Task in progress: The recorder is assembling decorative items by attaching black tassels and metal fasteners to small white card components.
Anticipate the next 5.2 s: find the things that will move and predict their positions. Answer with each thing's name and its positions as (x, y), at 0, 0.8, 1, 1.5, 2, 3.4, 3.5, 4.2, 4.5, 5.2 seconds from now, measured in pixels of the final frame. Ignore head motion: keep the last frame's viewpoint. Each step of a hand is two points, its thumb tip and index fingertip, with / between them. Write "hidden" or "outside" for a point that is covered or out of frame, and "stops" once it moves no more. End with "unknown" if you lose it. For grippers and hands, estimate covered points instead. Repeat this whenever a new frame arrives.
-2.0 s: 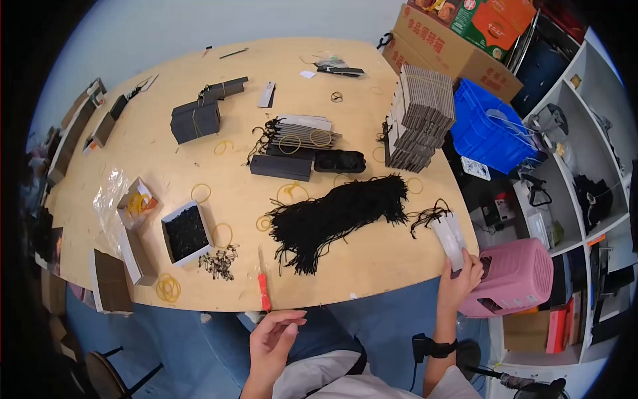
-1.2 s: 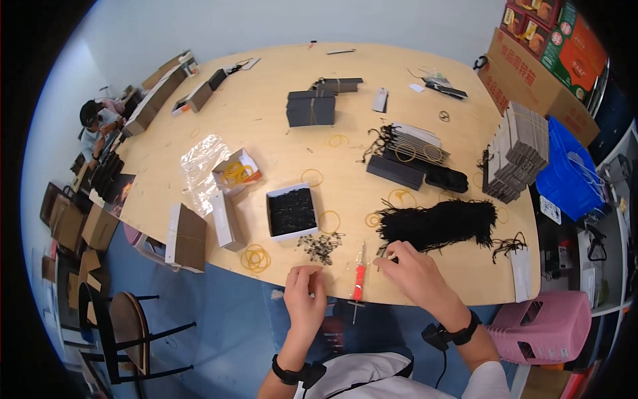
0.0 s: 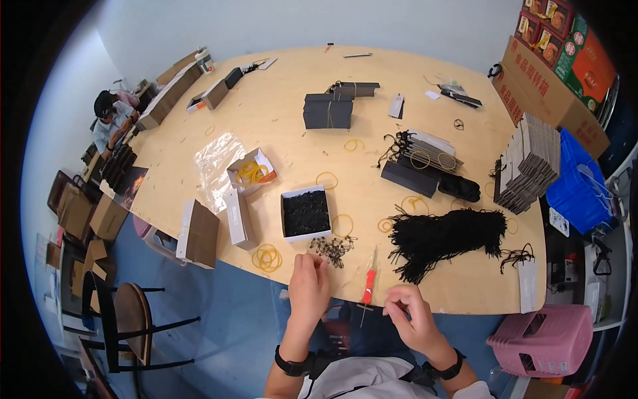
black cord: (393, 297) (379, 291) (377, 295) (381, 294) (380, 295) (382, 303) (385, 301) (387, 306) (392, 315) (398, 313)
small metal safety pin: (321, 259) (372, 291) (373, 294) (372, 299) (372, 301) (358, 298) (352, 295) hidden hidden hidden
left hand: (324, 263)/(319, 263) (370, 296)/(365, 294) (373, 298)/(367, 297) (372, 302)/(367, 300) (373, 302)/(368, 300) (361, 298)/(361, 300) (353, 295)/(353, 296) (385, 311)/(389, 311) (381, 315)/(385, 317) (392, 320)/(394, 317)
right hand: (388, 308)/(388, 292) (383, 291)/(388, 278) (382, 290)/(386, 279) (385, 293)/(389, 287) (387, 294)/(390, 288) (401, 308)/(406, 301) (418, 307)/(420, 302) (400, 321)/(405, 319) (400, 331)/(401, 324) (397, 319)/(403, 314)

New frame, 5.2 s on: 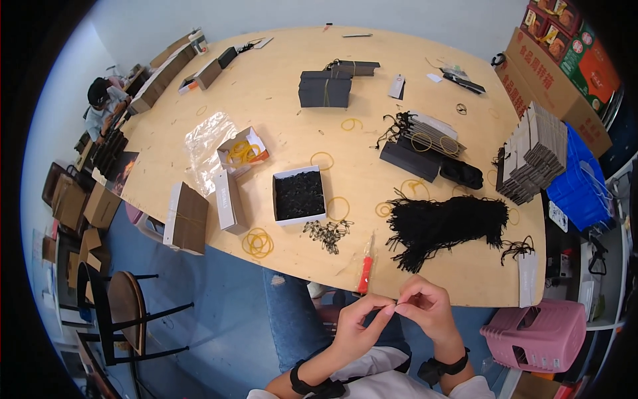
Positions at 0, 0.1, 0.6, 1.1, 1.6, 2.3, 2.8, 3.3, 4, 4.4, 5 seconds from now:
black cord: (396, 303) (396, 304) (398, 316) (396, 300) (397, 305) (398, 314) (394, 322) (394, 318) (389, 308) stops
left hand: (389, 311)/(392, 307) (390, 312)/(392, 308) (398, 320)/(398, 319) (389, 307)/(388, 299) (390, 310)/(393, 300) (393, 315)/(393, 313) (387, 318)/(391, 321) (387, 319)/(391, 315) (383, 308)/(383, 306) stops
right hand: (394, 310)/(401, 305) (394, 310)/(400, 304) (403, 318)/(402, 310) (408, 307)/(410, 304) (399, 312)/(404, 307) (401, 308)/(398, 310) (396, 321)/(402, 313) (400, 319)/(399, 309) (396, 312)/(397, 307) stops

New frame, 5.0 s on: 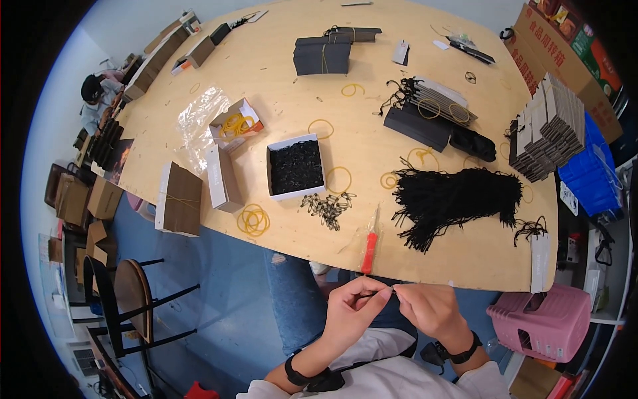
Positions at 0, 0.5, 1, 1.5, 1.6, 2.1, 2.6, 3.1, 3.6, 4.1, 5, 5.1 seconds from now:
black cord: (392, 289) (397, 291) (393, 291) (389, 293) (389, 297) (391, 300) (385, 304) (383, 313) (373, 307) (401, 289) (395, 282) (403, 280)
left hand: (388, 291)/(388, 289) (388, 292)/(392, 287) (383, 294)/(390, 287) (382, 294)/(385, 288) (380, 295)/(383, 295) (383, 302)/(387, 299) (384, 300)/(376, 299) (375, 307)/(363, 295) (341, 305)/(341, 304) (352, 297)/(356, 291) (337, 281)/(358, 286) (341, 283)/(353, 283)
right hand: (403, 295)/(399, 286) (401, 293)/(401, 285) (400, 292)/(400, 284) (398, 299)/(396, 289) (397, 301)/(396, 291) (400, 301)/(397, 291) (389, 308)/(390, 293) (398, 313)/(403, 310) (401, 313)/(404, 310) (432, 300)/(436, 298) (416, 291)/(418, 289) (429, 288)/(432, 287)

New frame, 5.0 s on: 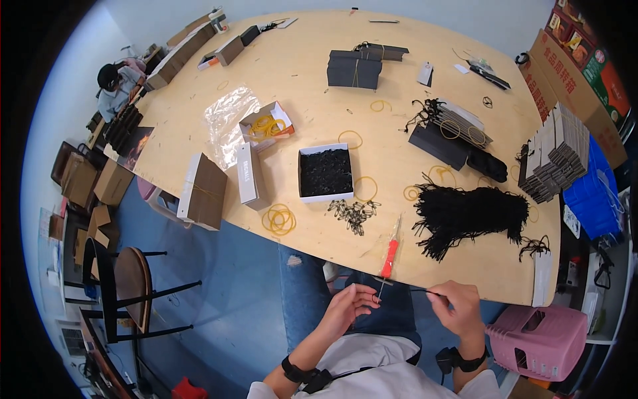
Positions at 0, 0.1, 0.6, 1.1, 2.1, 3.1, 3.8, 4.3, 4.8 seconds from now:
long white card tag: (384, 281) (384, 281) (384, 286) (371, 311) (362, 318) (363, 317) (366, 318) (368, 319) (372, 318)
black cord: (410, 287) (416, 287) (393, 299) (383, 307) (371, 314) stops
left hand: (352, 285)/(371, 292) (356, 288)/(367, 288) (370, 287)/(374, 281) (360, 312)/(368, 309) (362, 320)/(361, 315) (361, 320)/(365, 311) (366, 323)/(372, 308) (359, 319)/(362, 318) (364, 323)/(364, 316)
right hand: (429, 297)/(431, 295) (440, 296)/(443, 295) (399, 311)/(399, 306) (393, 309)/(391, 304) (374, 318)/(379, 314) (374, 315)/(379, 311) (370, 313)/(373, 311) (370, 320)/(372, 312) (379, 321)/(382, 320)

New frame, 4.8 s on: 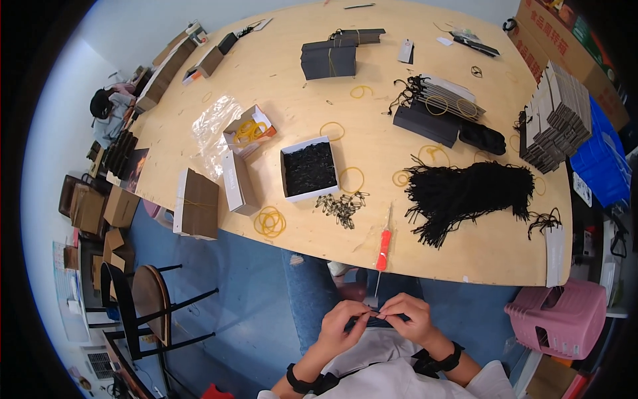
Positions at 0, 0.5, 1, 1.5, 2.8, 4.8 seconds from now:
long white card tag: (373, 313) (361, 319) (372, 318) (381, 316) (398, 303) (548, 257)
black cord: (375, 310) (364, 310) (350, 310) (353, 309) (354, 298) (539, 221)
left hand: (368, 318)/(366, 311) (360, 325)/(364, 323) (336, 309)/(332, 307) (348, 299)/(351, 300) (325, 283)/(326, 283) (369, 305)/(373, 305)
right hand: (383, 315)/(385, 314) (383, 321)/(381, 305) (366, 329)/(360, 322) (388, 328)/(393, 329) (417, 308)/(414, 306) (545, 278)/(550, 282)

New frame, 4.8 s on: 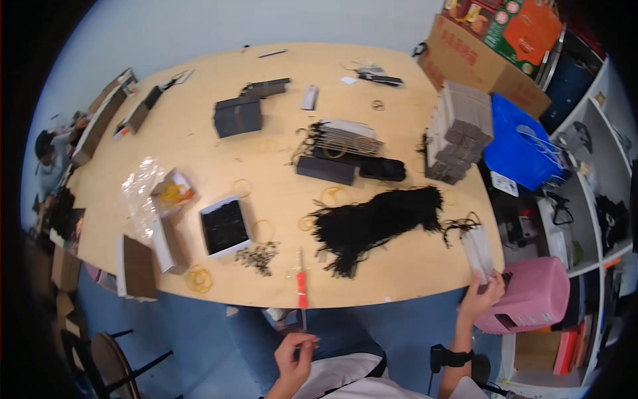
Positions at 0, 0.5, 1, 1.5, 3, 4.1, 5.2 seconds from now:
white card tag with black cord: (480, 250) (477, 246) (477, 244) (477, 242) (485, 237) (481, 251) (481, 251)
long white card tag: (477, 256) (468, 250) (466, 248) (464, 246) (481, 241) (476, 254) (476, 254)
black cord: hidden hidden hidden hidden hidden (371, 241) (322, 275)
left hand: (307, 339)/(311, 338) (302, 339)/(307, 339) (305, 342)/(311, 341) (305, 341)/(310, 342) (256, 301)/(255, 295) (252, 306)/(256, 300) (252, 282)/(246, 267)
right hand: (480, 275)/(486, 277) (464, 261)/(474, 250) (458, 231)/(461, 229) (460, 256)/(472, 241) (490, 245)/(500, 235) (376, 241)/(382, 238) (325, 279)/(324, 273)

